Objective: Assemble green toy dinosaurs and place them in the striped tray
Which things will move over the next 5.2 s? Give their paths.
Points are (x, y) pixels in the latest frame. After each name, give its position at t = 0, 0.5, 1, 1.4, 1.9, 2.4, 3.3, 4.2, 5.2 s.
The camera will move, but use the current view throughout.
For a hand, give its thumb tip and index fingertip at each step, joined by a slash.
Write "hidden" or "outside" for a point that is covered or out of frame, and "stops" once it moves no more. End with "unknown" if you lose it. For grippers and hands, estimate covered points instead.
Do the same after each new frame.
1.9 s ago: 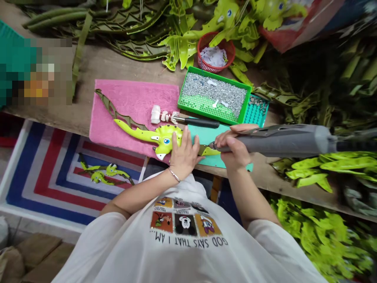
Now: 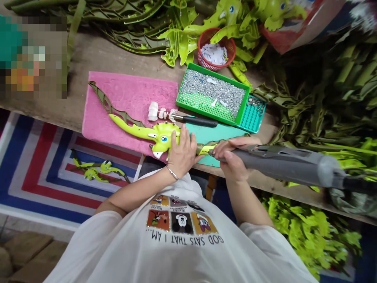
green triceratops toy bow with two limbs: (166, 138) (166, 139) (166, 139) (165, 139) (165, 138) (164, 138) (165, 139) (165, 140) (121, 158)
gray electric screwdriver: (283, 164) (265, 159) (278, 138) (290, 88) (285, 84) (360, 134) (308, 150) (260, 84) (177, 58)
left hand: (201, 154)/(193, 134) (202, 152)/(193, 134) (201, 154)/(194, 133) (202, 154)/(193, 132) (201, 154)/(194, 133) (203, 155)/(207, 136) (203, 155)/(207, 136) (145, 137)/(160, 121) (116, 171)/(108, 154)
right hand: (225, 153)/(222, 156) (216, 151)/(217, 150) (222, 144)/(225, 135) (249, 88)/(250, 91) (245, 85)/(247, 87) (268, 123)/(267, 119) (242, 147)/(247, 145) (217, 102)/(231, 89) (185, 124)/(181, 120)

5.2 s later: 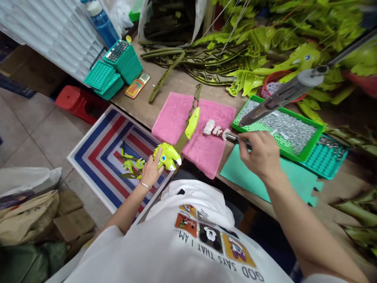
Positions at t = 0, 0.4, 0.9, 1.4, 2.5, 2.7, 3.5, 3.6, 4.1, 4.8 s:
green triceratops toy bow with two limbs: (167, 156) (168, 157) (172, 160) (172, 160) (165, 159) (164, 153) (167, 145) (161, 142) (151, 127) (150, 131)
white-wrapped hammer with black handle: (234, 138) (234, 140) (204, 156) (203, 153) (240, 142) (238, 148) stops
left hand: (161, 165)/(160, 149) (162, 167)/(161, 150) (170, 171)/(166, 154) (169, 171)/(165, 154) (165, 169)/(157, 148) (169, 164)/(162, 147) (171, 158)/(165, 141) (167, 155)/(164, 146) (136, 128)/(164, 126) (166, 141)/(166, 137)
right hand: (243, 141)/(240, 138) (230, 145)/(229, 136) (201, 159)/(193, 148) (199, 157)/(193, 146) (236, 143)/(232, 132) (238, 148)/(233, 141) (283, 135)/(279, 138) (287, 133)/(282, 133) (216, 134)/(211, 128) (164, 143)/(164, 143)

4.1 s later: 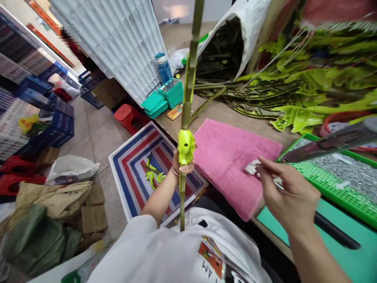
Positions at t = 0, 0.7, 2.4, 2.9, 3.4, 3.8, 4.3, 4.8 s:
green triceratops toy bow with two limbs: (186, 146) (190, 150) (166, 160) (197, 170) stops
green dinosaur half shell with olive limb: (292, 118) (292, 118) (292, 118) (292, 118) (292, 118) (276, 116) (247, 155) (295, 222)
left hand: (173, 144)/(196, 147) (202, 163)/(201, 159) (165, 153)/(163, 152) (202, 128)/(205, 125) (265, 117)/(285, 105) (257, 114)/(274, 108) (234, 143)/(249, 142) (265, 203)/(301, 210)
right hand: (259, 168)/(254, 161) (201, 165)/(201, 165) (255, 194)/(254, 194) (274, 211)/(273, 204) (286, 221)/(283, 216) (289, 220)/(283, 215) outside outside

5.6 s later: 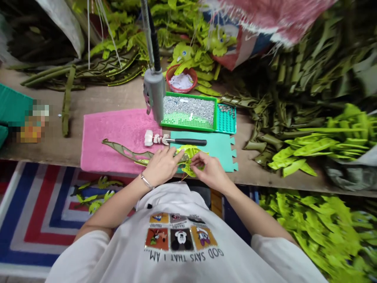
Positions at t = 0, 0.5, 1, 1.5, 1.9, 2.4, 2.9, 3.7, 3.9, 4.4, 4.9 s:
left hand: (176, 162)/(183, 151) (175, 160)/(182, 148) (175, 161)/(182, 149) (175, 160)/(183, 149) (175, 162)/(182, 150) (179, 170)/(180, 163) (182, 164)/(182, 164) (184, 163)/(184, 164) (185, 163)/(186, 164) (182, 169)/(186, 164) (179, 173)/(188, 167)
right hand: (193, 167)/(192, 164) (226, 111)/(224, 108) (227, 111)/(230, 107) (191, 166)/(193, 162) (190, 165)/(191, 161) (188, 164)/(187, 166) (179, 173)/(181, 160) (188, 165)/(188, 161) (190, 165)/(190, 162) (191, 165)/(190, 163) (191, 173)/(193, 166)

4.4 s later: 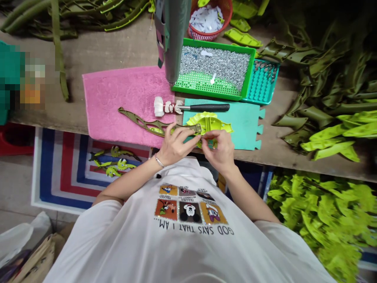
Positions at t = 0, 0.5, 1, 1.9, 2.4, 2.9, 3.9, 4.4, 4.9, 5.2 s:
green dinosaur half shell with olive limb: (196, 129) (196, 129) (196, 130) (196, 129) (196, 129) (198, 127) (196, 129) (195, 128) (195, 128) (188, 131)
green dinosaur face shell with blue eye: hidden hidden hidden hidden hidden hidden outside outside (244, 52) (230, 110)
small flashing LED module: hidden (213, 147) (209, 150) (204, 144) (204, 144) (203, 144) (205, 142) (205, 142) hidden hidden
left hand: (194, 143)/(199, 138) (189, 147)/(200, 141) (189, 148)/(199, 147) (188, 148)/(201, 148) (191, 150)/(199, 147) (193, 151)/(201, 145) (199, 152)/(202, 144) stops
right hand: (204, 139)/(205, 137) (204, 148)/(207, 141) (205, 150)/(206, 144) (209, 147)/(211, 147) (209, 145)/(212, 145) (207, 144)/(213, 146) outside outside unknown

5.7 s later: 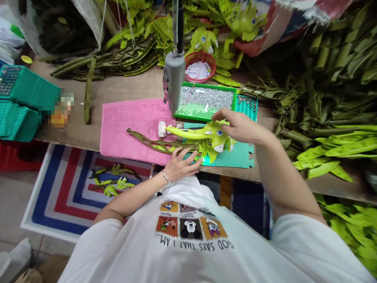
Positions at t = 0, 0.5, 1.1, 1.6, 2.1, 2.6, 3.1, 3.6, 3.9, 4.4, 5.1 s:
green dinosaur half shell with olive limb: (194, 147) (195, 148) (178, 148) (179, 149) (179, 150) (180, 150) (189, 148) (184, 144) (197, 145) (185, 158) (187, 156)
green dinosaur face shell with blue eye: (214, 135) (217, 136) (201, 146) (201, 147) (201, 147) (201, 147) (208, 146) (213, 147) (211, 147) (202, 155) (202, 156)
left hand: (197, 171)/(201, 162) (195, 171)/(201, 162) (187, 166)/(188, 154) (186, 154)/(185, 144) (187, 153)/(187, 145) (186, 154)/(187, 145) (187, 151)/(189, 142) (161, 146)/(163, 135) (160, 146)/(163, 138) (155, 154)/(160, 147) (191, 161)/(193, 144)
right hand: (224, 127)/(214, 122) (239, 146)/(238, 139) (222, 151)/(219, 145) (222, 152)/(218, 145) (223, 152)/(218, 145) (220, 146)/(220, 145) (209, 159)/(211, 150) (178, 149)/(173, 141) (165, 145)/(165, 143) (162, 157)/(156, 156) (221, 141)/(218, 141)

